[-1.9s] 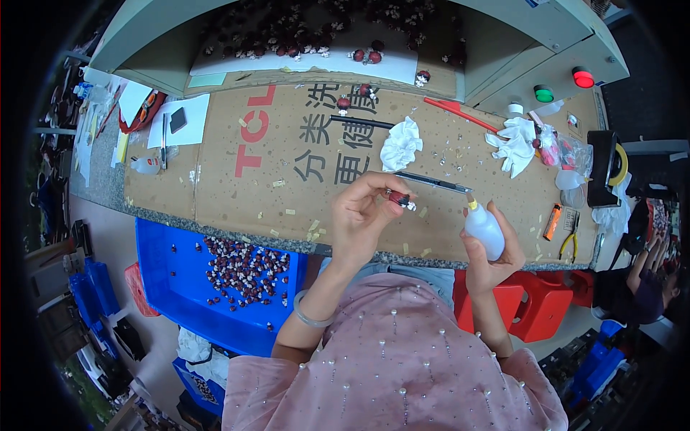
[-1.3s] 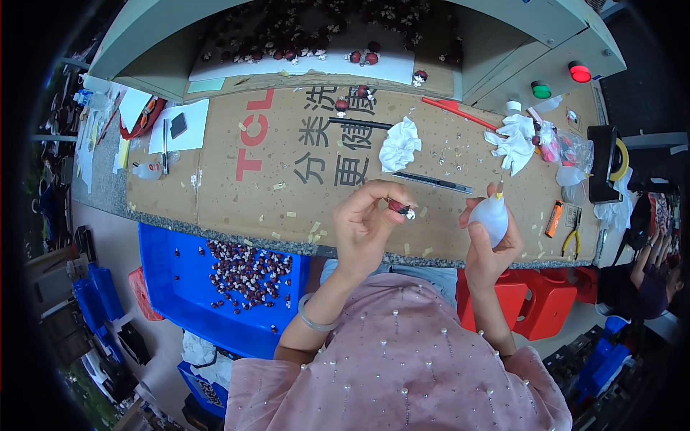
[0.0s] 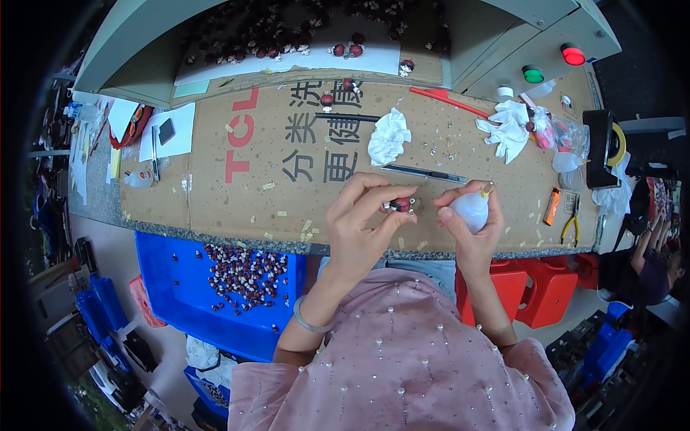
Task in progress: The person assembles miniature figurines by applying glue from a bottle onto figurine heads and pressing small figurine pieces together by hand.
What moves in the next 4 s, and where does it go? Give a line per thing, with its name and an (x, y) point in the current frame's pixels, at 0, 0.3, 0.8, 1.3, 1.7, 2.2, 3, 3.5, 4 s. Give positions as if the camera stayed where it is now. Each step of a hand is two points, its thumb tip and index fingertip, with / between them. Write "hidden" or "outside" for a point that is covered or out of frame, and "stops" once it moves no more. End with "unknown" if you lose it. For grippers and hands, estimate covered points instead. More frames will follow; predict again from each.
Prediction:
white glue bottle with yellow nozzle: (470, 210) (481, 211) (476, 207) (495, 221) (491, 220) (475, 216) (446, 209) (444, 210) (457, 226)
left hand: (408, 216)/(408, 189) (254, 232)/(261, 233) (185, 244)/(170, 231) (286, 33)/(291, 26) (278, 38)/(287, 29) (332, 19)/(332, 13) (404, 214)/(393, 180) (411, 220)/(403, 193) (400, 213)/(394, 187)
right hand: (441, 211)/(464, 195) (452, 209)/(473, 196) (448, 206)/(466, 192) (470, 219)/(484, 205) (467, 217)/(481, 205) unknown

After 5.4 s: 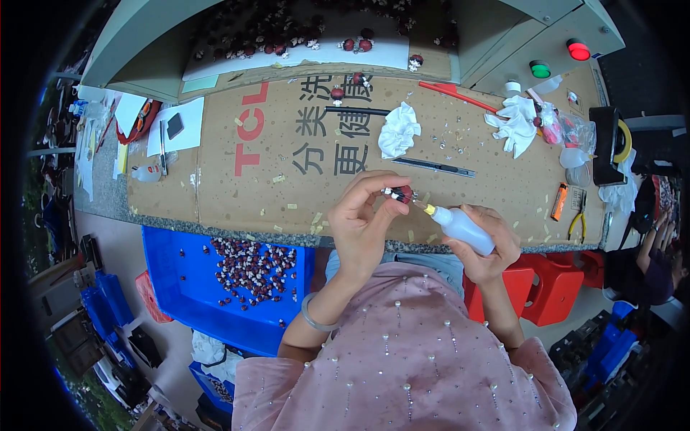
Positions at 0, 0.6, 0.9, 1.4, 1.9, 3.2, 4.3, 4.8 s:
white glue bottle with yellow nozzle: (465, 230) (477, 228) (482, 210) (478, 205) hidden (473, 206) stops
small dark red and white figurine: (400, 194) (395, 192) (397, 201) (395, 204) (399, 208) (379, 212) (392, 195) (399, 191)
left hand: (410, 204)/(404, 181) (406, 201)/(401, 181) (400, 205)/(397, 188) (398, 204)/(397, 195) (402, 207)/(402, 198) (368, 216)/(368, 204) (404, 202)/(393, 185) (406, 197)/(396, 177)
right hand: (441, 241)/(467, 207) (454, 237)/(475, 205) (468, 221)/(479, 184) (467, 218)/(474, 180) unknown

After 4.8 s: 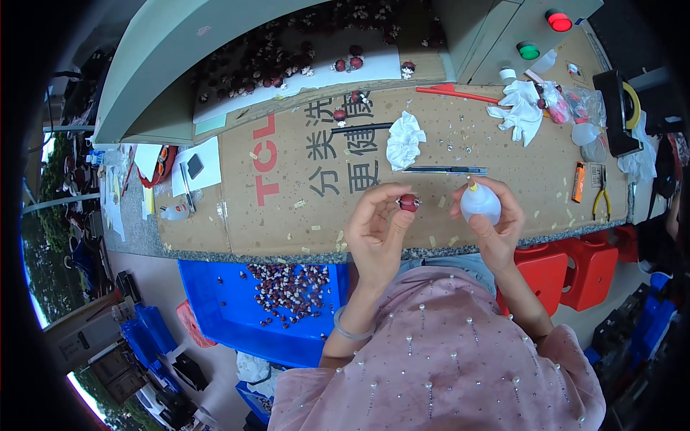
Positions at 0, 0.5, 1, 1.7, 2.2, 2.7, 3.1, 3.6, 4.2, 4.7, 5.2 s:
white glue bottle with yellow nozzle: (480, 204) (474, 228) (468, 239) (463, 239) (463, 241) (464, 241) (464, 243) (464, 244) (464, 244) (505, 187) (517, 180)
small dark red and white figurine: (408, 203) (400, 199) (402, 205) (401, 206) (400, 206) (401, 204) (402, 203) (402, 203) (402, 203) (402, 203) (435, 222)
left hand: (415, 208)/(404, 189) (386, 207)/(398, 185) (392, 213)/(405, 194) stops
right hand: (471, 218)/(471, 179) (453, 240)/(474, 202) (446, 248)/(470, 216) (443, 245)/(465, 218) (446, 244)/(465, 219) (448, 244)/(467, 219) (451, 246)/(467, 221) (452, 246)/(467, 222) (452, 245)/(466, 219) (495, 198)/(508, 173) (505, 231)/(530, 208)

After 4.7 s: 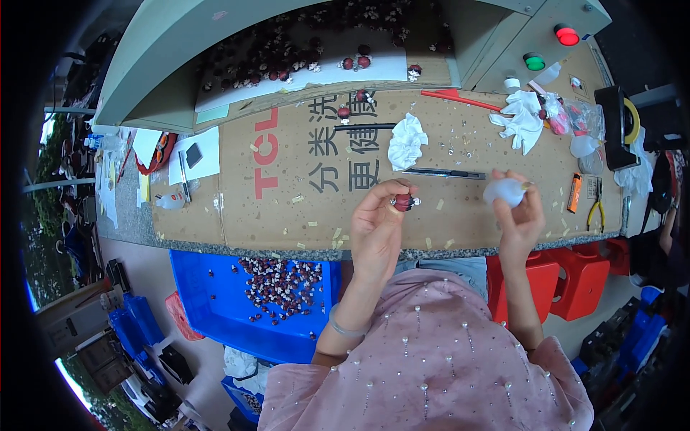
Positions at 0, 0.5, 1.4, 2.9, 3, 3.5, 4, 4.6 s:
small dark red and white figurine: (403, 201) (435, 223) (437, 240) (431, 243) (436, 240) (447, 234) (446, 242) (449, 253)
left hand: (401, 208)/(405, 191) (438, 227)/(436, 210) (435, 237)/(431, 234) (428, 236)/(418, 243) (429, 238)/(421, 243) (441, 240)/(437, 240) (441, 247)/(433, 245) (445, 259)/(435, 264)
right hand: (494, 203)/(507, 179) (503, 235)/(529, 214) (449, 235)/(446, 228) (444, 239)/(442, 236) (439, 238)/(440, 235) (450, 244)/(443, 231) (441, 241)/(447, 237) (457, 259)/(454, 249)

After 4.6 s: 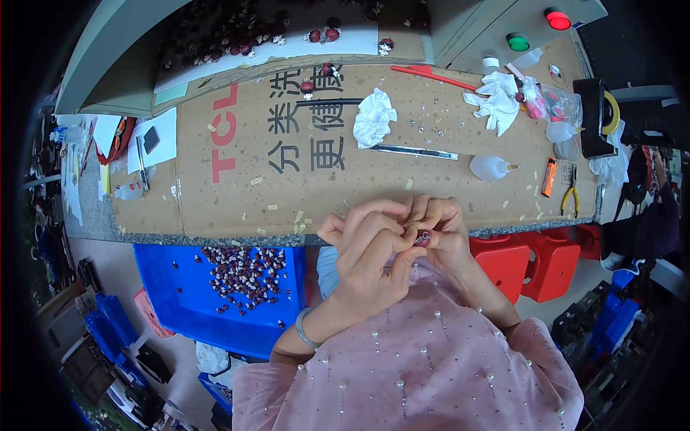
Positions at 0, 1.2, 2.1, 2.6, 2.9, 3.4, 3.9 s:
small dark red and white figurine: (422, 237) (386, 218) (397, 222) (403, 217) (396, 224) (396, 224) (421, 197)
left hand: (417, 243)/(407, 249) (373, 211)/(399, 212) (393, 222)/(385, 213) (413, 227)/(386, 183) (409, 233)/(399, 199) (408, 228)/(398, 201) (420, 224)/(400, 187)
right hand: (430, 243)/(427, 232) (393, 239)/(393, 196) (393, 239)/(398, 213) (402, 224)/(402, 205) (399, 226)/(401, 216) (395, 230)/(403, 216) (434, 199)/(413, 190)

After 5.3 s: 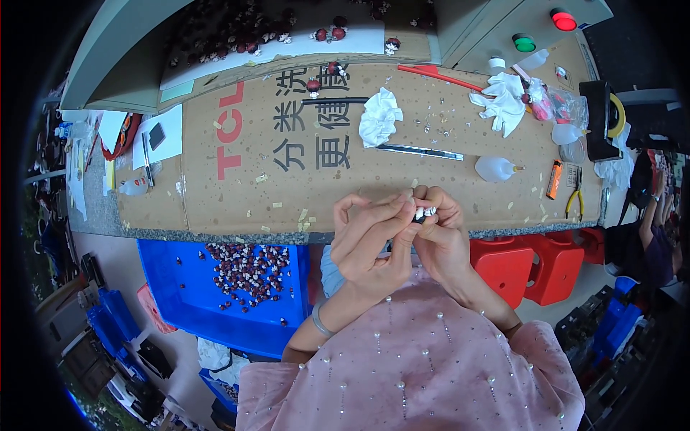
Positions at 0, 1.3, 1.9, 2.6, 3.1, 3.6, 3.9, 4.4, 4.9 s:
white glue bottle with yellow nozzle: (495, 168) (495, 168) (495, 168) (495, 168) (494, 171) (491, 181) (468, 209) (451, 222) (446, 222)
small dark red and white figurine: (423, 214) (418, 220) (303, 241) hidden hidden hidden hidden hidden hidden
small dark red and white figurine: hidden hidden hidden hidden hidden (373, 153) (375, 170) (370, 169) (375, 173)
left hand: (414, 219)/(412, 208) (407, 224)/(406, 214) (306, 242)/(297, 234) (254, 91)/(246, 70) (302, 6)/outside (379, 170)/(370, 140) (380, 180)/(375, 156) (370, 174)/(370, 153) (376, 180)/(373, 159)
right hand: (422, 217)/(421, 215) (413, 226)/(413, 215) (347, 243)/(343, 216) (411, 226)/(408, 211) (480, 180)/(505, 159) (483, 186)/(496, 158) (445, 220)/(470, 190) (425, 230)/(457, 196) (423, 228)/(455, 196)

